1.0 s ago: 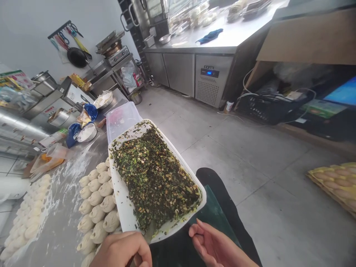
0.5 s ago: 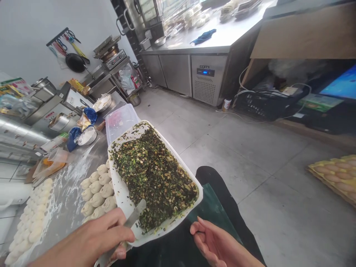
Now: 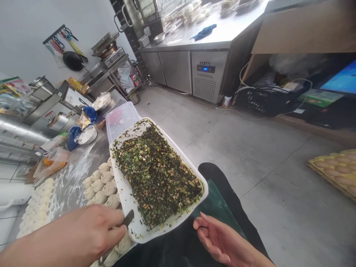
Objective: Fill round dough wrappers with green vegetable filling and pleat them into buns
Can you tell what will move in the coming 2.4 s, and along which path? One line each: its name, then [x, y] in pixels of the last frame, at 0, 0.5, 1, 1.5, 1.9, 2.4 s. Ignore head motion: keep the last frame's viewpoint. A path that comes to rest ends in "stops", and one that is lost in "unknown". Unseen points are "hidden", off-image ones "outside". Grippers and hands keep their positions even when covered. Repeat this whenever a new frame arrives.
metal filling spatula: [132, 230] [135, 234] [140, 249] [166, 240] [185, 228] [205, 201]

